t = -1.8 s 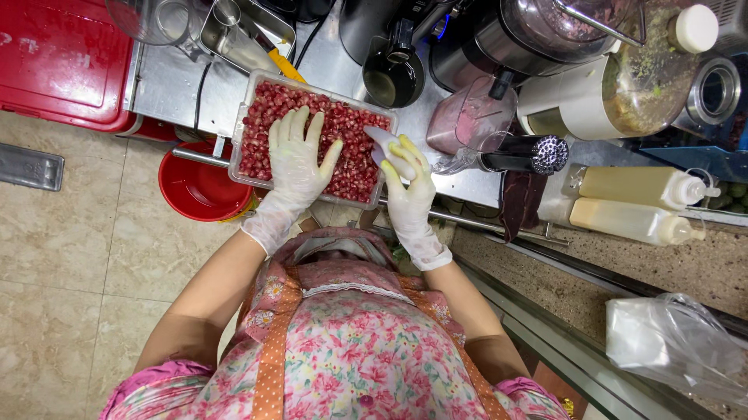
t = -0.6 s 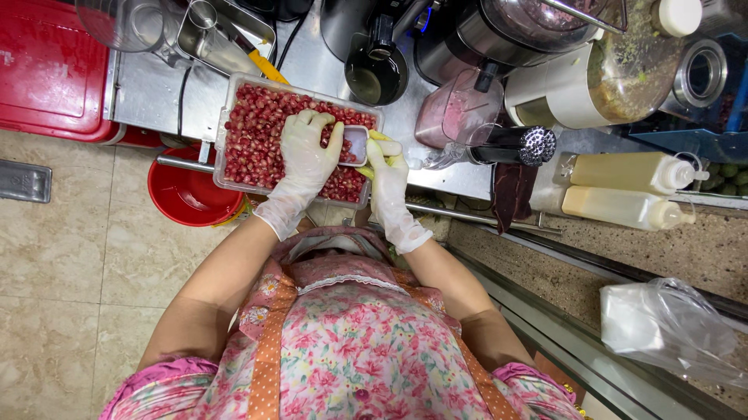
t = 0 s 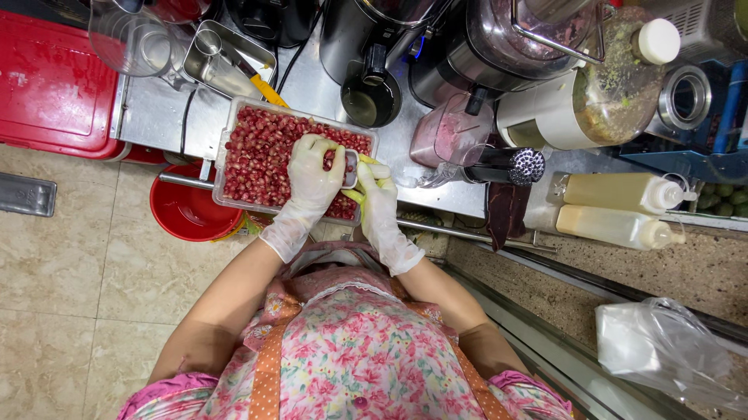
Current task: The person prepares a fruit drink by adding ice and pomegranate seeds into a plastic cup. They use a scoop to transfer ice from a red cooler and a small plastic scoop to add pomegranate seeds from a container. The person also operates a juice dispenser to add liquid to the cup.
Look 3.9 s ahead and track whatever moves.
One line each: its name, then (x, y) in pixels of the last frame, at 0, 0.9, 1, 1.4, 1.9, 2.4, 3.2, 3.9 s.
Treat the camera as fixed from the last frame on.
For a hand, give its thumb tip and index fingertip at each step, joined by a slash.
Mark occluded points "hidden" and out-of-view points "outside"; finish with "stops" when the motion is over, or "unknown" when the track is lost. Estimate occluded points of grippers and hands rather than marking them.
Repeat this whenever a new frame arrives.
small translucent plastic scoop: (346, 168) (591, 80) (712, 45) outside outside outside (356, 130) (366, 188)
left hand: (341, 150)/(336, 148) (598, 38)/(594, 36) outside outside outside outside (378, 214)/(347, 163) (347, 178)/(325, 138)
right hand: (365, 166)/(360, 158) (622, 96)/(601, 63) outside/(733, 25) outside outside outside (374, 156)/(369, 133) (363, 195)/(377, 186)

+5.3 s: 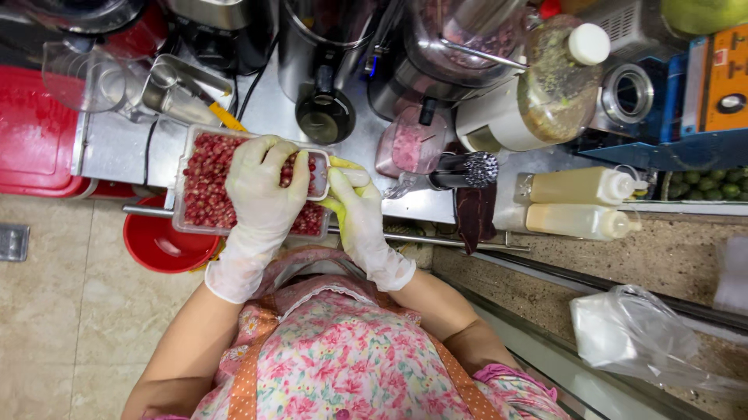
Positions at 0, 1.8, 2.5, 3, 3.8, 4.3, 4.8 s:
small translucent plastic scoop: (314, 175) outside (475, 71) (291, 172) (297, 183) (315, 200) (292, 198)
left hand: (303, 153)/(293, 148) outside (395, 22)/(406, 11) (250, 166)/(246, 142) (259, 189)/(255, 171) (276, 182)/(250, 148) (253, 194)/(232, 163)
right hand: (338, 173)/(332, 159) outside (533, 74)/(504, 64) (326, 199)/(304, 181) (342, 205)/(337, 193) (307, 265)/(299, 241) (299, 252)/(291, 223)

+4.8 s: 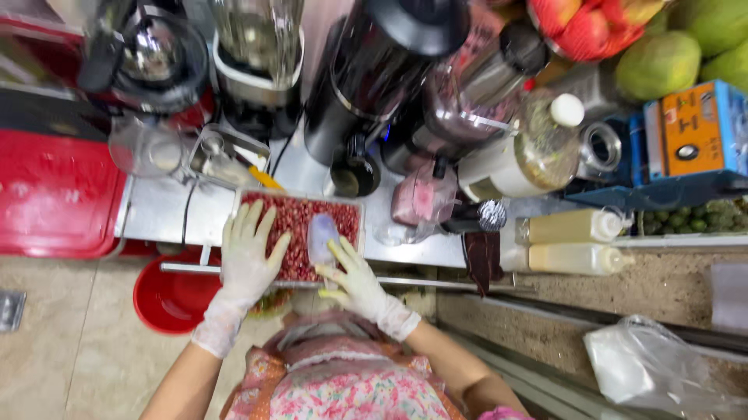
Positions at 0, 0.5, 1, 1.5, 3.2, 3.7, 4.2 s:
small translucent plastic scoop: (323, 240) (312, 247) (334, 262) (320, 261) (595, 47) (580, 50) (568, 53)
left hand: (289, 237)/(272, 211) (296, 233)/(278, 208) (305, 277)/(276, 227) (308, 253)/(294, 235) (614, 23)/(608, 15) unknown
right hand: (323, 292)/(318, 263) (311, 260)/(315, 242) (343, 262)/(345, 254) (347, 256)/(337, 253) (640, 39)/(613, 38) unknown

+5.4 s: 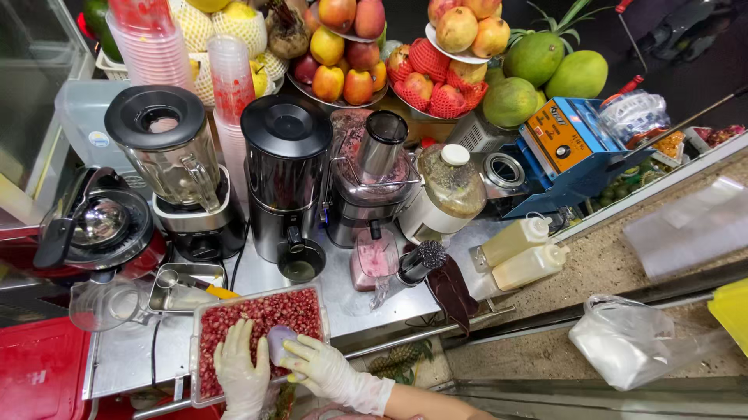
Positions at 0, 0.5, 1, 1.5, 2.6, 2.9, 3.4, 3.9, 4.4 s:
small translucent plastic scoop: (282, 344) (308, 347) (298, 358) (301, 359) (428, 126) (415, 125) (444, 129) (280, 318) (287, 346)
black cylindrical juicer pusher: (422, 261) (422, 261) (422, 261) (422, 261) (422, 261) (422, 261) (422, 261) (419, 268) (431, 223)
left hand: (263, 351)/(248, 332) (271, 359)/(255, 339) (286, 350)/(272, 327) (238, 356)/(229, 332) (375, 119)/(376, 107) (402, 132)/(400, 97) (425, 115)/(444, 99) (277, 302)/(291, 280) (317, 265)/(320, 242)
right hand: (294, 389)/(280, 370) (311, 351)/(316, 341) (319, 351)/(314, 345) (333, 347)/(326, 342) (474, 106)/(451, 111) (414, 124)/(419, 115) (465, 196)/(476, 176) (393, 287)/(433, 271) (409, 244)/(446, 221)

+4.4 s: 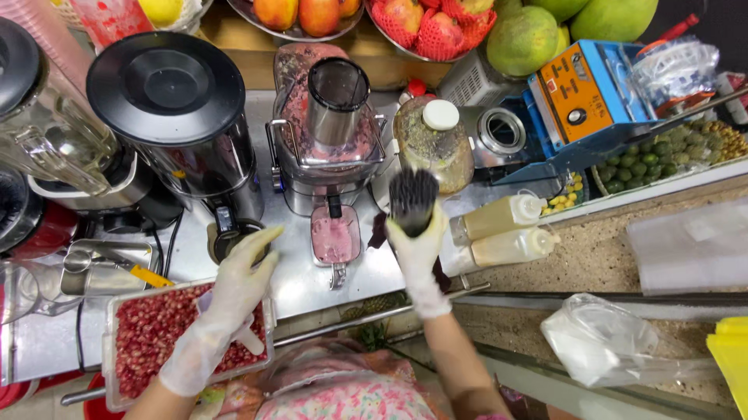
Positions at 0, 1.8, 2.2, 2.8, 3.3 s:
clear container of pomegranate seeds: (187, 338) (187, 338) (187, 338) (240, 294) (253, 300)
left hand: (276, 253)/(279, 225) (290, 204)/(296, 208) (329, 226)/(317, 217) (170, 311)/(181, 311) (185, 311)/(186, 312)

